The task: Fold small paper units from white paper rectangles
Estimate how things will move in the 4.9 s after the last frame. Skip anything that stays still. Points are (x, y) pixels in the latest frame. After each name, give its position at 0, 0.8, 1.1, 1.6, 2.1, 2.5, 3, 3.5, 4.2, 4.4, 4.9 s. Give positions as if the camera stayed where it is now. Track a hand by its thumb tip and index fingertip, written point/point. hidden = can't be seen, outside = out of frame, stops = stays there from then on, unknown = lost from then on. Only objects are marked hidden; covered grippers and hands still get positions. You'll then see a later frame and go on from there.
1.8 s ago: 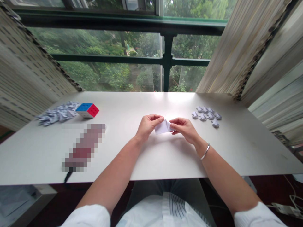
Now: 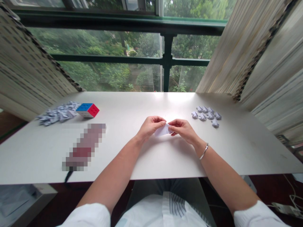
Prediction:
small white paper rectangle: (163, 130) (163, 132) (163, 134) (163, 131) (162, 126) (169, 127) (170, 132) (165, 120) (168, 118) stops
left hand: (167, 122)/(166, 123) (168, 127)/(167, 127) (169, 128)/(168, 129) (166, 125)/(165, 126) (164, 120)/(163, 121) (166, 123)/(165, 126) (170, 126)/(168, 126) (164, 119)/(160, 115) (171, 123)/(169, 119) stops
right hand: (168, 128)/(168, 126) (167, 129)/(169, 129) (166, 130)/(169, 131) (169, 127)/(173, 130) (170, 122)/(171, 123) (178, 117)/(179, 120) (173, 121)/(172, 120) (169, 130)/(166, 127) (173, 119)/(174, 122) stops

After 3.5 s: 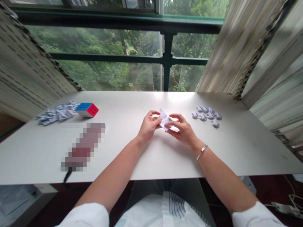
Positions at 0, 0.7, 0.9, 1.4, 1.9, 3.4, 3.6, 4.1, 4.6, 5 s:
small white paper rectangle: (165, 120) (168, 118) (167, 118) (168, 119) (173, 116) (168, 119) (167, 119) (167, 118) (165, 118) (169, 121)
left hand: (164, 119)/(160, 115) (171, 123)/(168, 119) (170, 122)/(167, 119) (170, 124)/(168, 120) (172, 123)/(168, 121) (173, 125)/(171, 126) (172, 124)/(171, 126) (170, 122)/(168, 124) (171, 122)/(171, 119) (170, 125)/(171, 122)
right hand: (168, 130)/(165, 127) (173, 119)/(173, 122) (172, 119)/(173, 122) (171, 120)/(173, 120) (176, 117)/(176, 118) (172, 121)/(172, 122) (170, 123)/(172, 126) (176, 117)/(175, 117) (171, 121)/(171, 114) (175, 121)/(173, 114)

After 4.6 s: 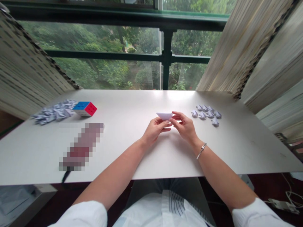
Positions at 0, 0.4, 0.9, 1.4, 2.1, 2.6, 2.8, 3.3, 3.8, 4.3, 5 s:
small white paper rectangle: (165, 117) (168, 120) (171, 121) (175, 118) (172, 116) (168, 118) (169, 119) (168, 123) stops
left hand: (171, 121)/(171, 118) (170, 124)/(171, 121) (168, 119)/(168, 119) (172, 126)/(172, 118) (171, 122)/(166, 118) (167, 118)/(164, 119) (169, 120)/(164, 121) (168, 119)/(165, 119) (168, 121)/(167, 119) (167, 119)/(165, 115) (166, 116)/(163, 114)
right hand: (171, 120)/(171, 113) (175, 120)/(172, 113) (176, 117)/(175, 114) (179, 114)/(179, 110) (175, 117)/(177, 110) (173, 121)/(173, 120) (172, 121)/(173, 121) (172, 122)/(172, 120) (174, 122)/(171, 121) (171, 121)/(171, 116) (172, 119)/(171, 115)

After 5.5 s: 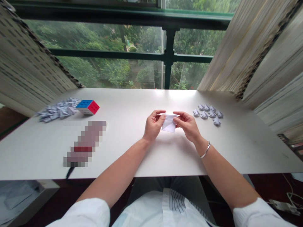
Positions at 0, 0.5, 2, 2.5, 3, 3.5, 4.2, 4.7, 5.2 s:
small white paper rectangle: (169, 123) (170, 123) (168, 124) (171, 125) (170, 128) (169, 126) (169, 127) (169, 130) (170, 130)
left hand: (166, 116)/(165, 113) (168, 116)/(164, 117) (171, 120)/(168, 115) (173, 123)/(169, 121) (171, 123)/(170, 121) (167, 121)/(169, 120) (171, 121)/(170, 119) stops
right hand: (174, 119)/(173, 114) (174, 118)/(173, 115) (172, 121)/(169, 117) (172, 121)/(174, 123) (174, 123)/(175, 122) (173, 119)/(174, 118) (171, 122)/(173, 124) stops

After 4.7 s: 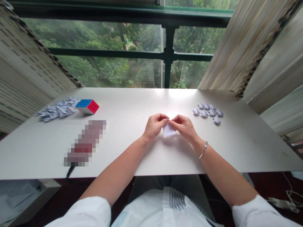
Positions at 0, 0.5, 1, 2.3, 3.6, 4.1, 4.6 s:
small white paper rectangle: (169, 129) (170, 129) (170, 128) (169, 129) (170, 122) (172, 118) (175, 122)
right hand: (169, 122)/(172, 124) (170, 121)/(172, 124) (171, 121)/(173, 124) (170, 119)/(170, 123) (173, 118)/(172, 115) (176, 114)/(177, 120) (175, 116)/(177, 119)

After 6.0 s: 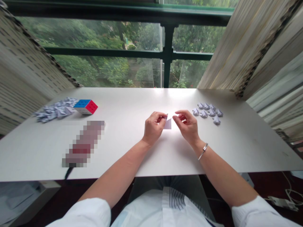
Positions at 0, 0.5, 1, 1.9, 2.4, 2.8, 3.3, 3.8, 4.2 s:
small white paper rectangle: (168, 123) (169, 127) (169, 129) (173, 127) (171, 126) (173, 127) stops
left hand: (165, 119)/(168, 118) (170, 121)/(170, 121) (172, 121)/(169, 121) (172, 121)/(172, 118) (170, 119)/(168, 117) (171, 120)/(170, 119) stops
right hand: (174, 117)/(175, 114) (171, 120)/(170, 117) (172, 120)/(171, 121) (175, 121)/(172, 119) (169, 124)/(169, 119) (171, 122)/(171, 120) (172, 121)/(172, 121) stops

